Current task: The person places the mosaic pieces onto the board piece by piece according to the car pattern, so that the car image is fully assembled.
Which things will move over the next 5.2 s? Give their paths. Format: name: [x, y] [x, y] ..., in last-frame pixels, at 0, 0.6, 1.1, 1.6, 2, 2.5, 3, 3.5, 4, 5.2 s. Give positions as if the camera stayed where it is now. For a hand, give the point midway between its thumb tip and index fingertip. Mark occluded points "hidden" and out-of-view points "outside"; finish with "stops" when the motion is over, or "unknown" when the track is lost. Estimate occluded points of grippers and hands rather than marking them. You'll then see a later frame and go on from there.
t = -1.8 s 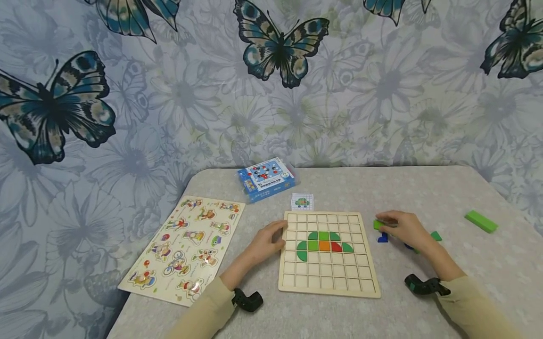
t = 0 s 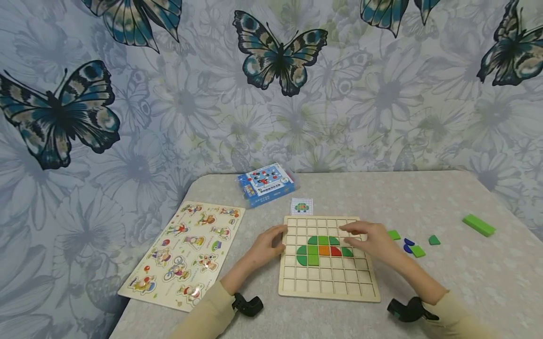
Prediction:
light green square tile: [394, 234] [393, 235] [384, 231] [328, 255] [324, 260] stops
light green square tile: [417, 251] [417, 251] [417, 251] [417, 251] [417, 251] [417, 251] [417, 251] [417, 251] [411, 252] [337, 261]
right hand: [336, 235] [384, 233] [376, 231] [322, 254] [316, 259] [332, 248] [410, 247] [408, 250] [404, 250] [330, 261]

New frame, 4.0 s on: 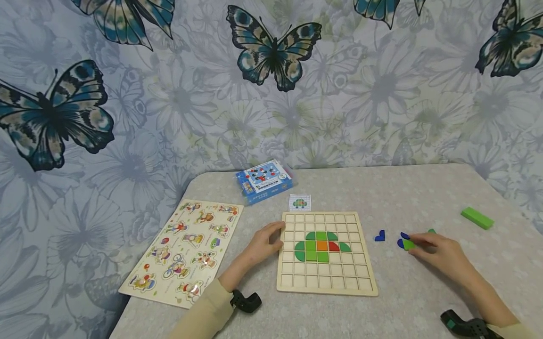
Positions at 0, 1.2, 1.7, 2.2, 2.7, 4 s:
light green square tile: [409, 245] [336, 256] stops
dark green quarter-circle tile: [431, 232] [431, 232] [431, 232] [431, 232] [428, 232] [389, 228]
right hand: [402, 244] [328, 256] [330, 256] [417, 225] [422, 234] [383, 227]

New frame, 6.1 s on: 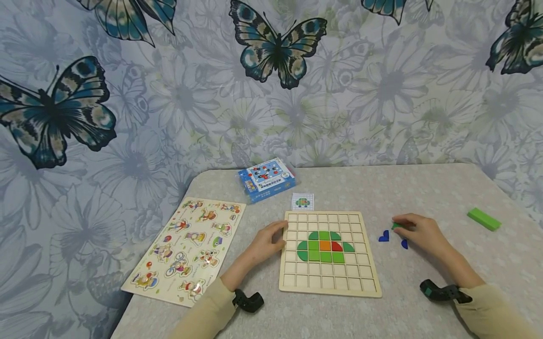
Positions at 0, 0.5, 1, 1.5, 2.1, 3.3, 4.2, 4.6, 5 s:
dark green quarter-circle tile: [396, 225] [355, 247] [350, 255] stops
blue semicircle tile: [386, 234] [386, 234] [386, 234] [386, 234] [386, 234] [364, 221] [335, 248] [314, 266] [314, 266]
right hand: [386, 223] [346, 248] [338, 258] [339, 256] [379, 233] [355, 226] [328, 248] [304, 266] [302, 266]

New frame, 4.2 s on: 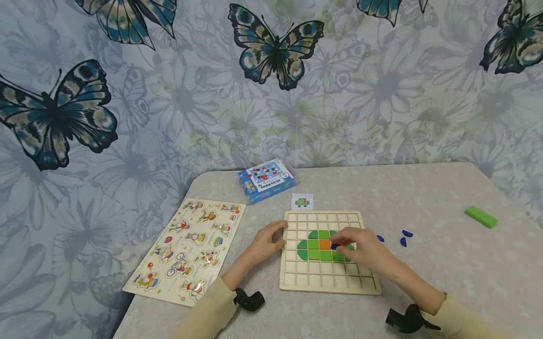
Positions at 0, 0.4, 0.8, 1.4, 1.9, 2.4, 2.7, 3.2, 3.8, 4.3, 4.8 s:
blue semicircle tile: [334, 246] [314, 264] stops
blue semicircle tile: [407, 234] [407, 234] [407, 234] [407, 234] [406, 233] [402, 228] [349, 239] [312, 270] stops
right hand: [327, 246] [305, 264] [302, 264] [338, 231] [400, 230] [392, 228] [343, 240] [302, 270] [301, 270] [301, 270] [353, 228]

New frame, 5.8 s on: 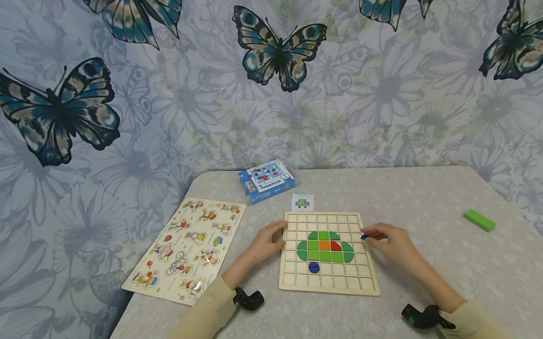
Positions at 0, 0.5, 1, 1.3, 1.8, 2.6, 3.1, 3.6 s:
blue semicircle tile: [364, 236] [338, 265] [338, 265] [337, 265] [338, 266] [338, 266] [338, 266] hidden
blue semicircle tile: [402, 243] [402, 243] [402, 243] [402, 243] [401, 242] [400, 241] [392, 240] [340, 270]
right hand: [357, 238] [329, 265] [329, 266] [328, 266] [373, 230] [389, 239] [381, 240] [327, 271]

